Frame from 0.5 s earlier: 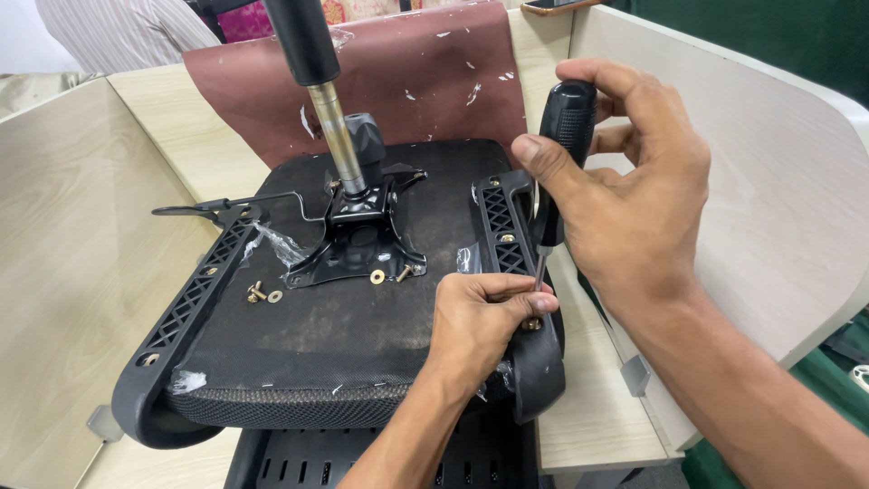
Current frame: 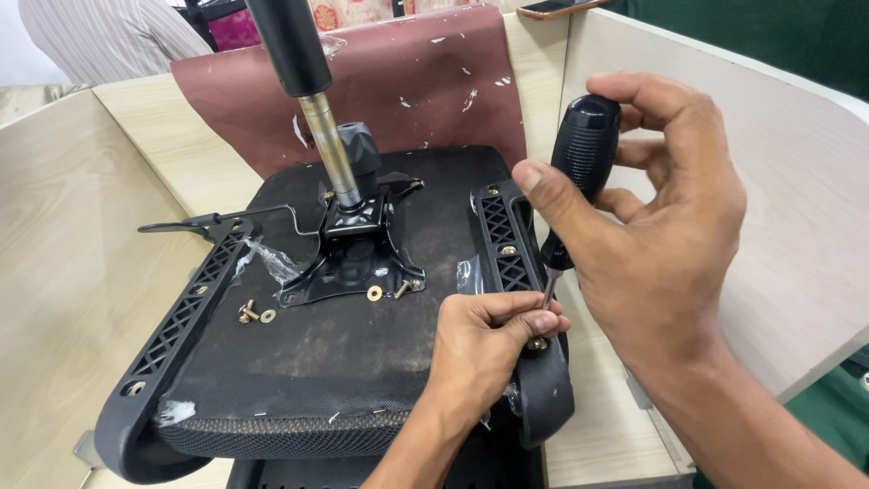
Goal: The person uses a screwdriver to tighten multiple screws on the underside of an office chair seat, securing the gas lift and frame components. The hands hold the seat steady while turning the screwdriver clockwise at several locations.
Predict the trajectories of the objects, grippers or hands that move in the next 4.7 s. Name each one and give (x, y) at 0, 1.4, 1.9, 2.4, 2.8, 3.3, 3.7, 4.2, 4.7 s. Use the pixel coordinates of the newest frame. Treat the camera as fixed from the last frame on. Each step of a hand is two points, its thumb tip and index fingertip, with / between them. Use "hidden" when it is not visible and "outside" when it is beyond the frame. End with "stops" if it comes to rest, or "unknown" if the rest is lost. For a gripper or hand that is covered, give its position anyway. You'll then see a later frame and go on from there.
black-handled screwdriver: (570, 211) (546, 214) (554, 209) (552, 208) (553, 212) (551, 207) (553, 204) (555, 199) (547, 199)
left hand: (549, 317)/(554, 300) (558, 318)/(556, 305) (553, 317)/(555, 308) (552, 318)/(553, 302) (557, 313)/(566, 301) (555, 320)/(553, 311) (551, 304)/(559, 301) (555, 310)/(560, 283) (557, 312)/(554, 301)
right hand: (537, 173)/(602, 99) (512, 181)/(605, 71) (515, 180)/(583, 93) (528, 174)/(606, 78) (562, 147)/(582, 72) (541, 152)/(603, 66) (538, 143)/(576, 74) (559, 136)/(583, 62) (543, 145)/(580, 65)

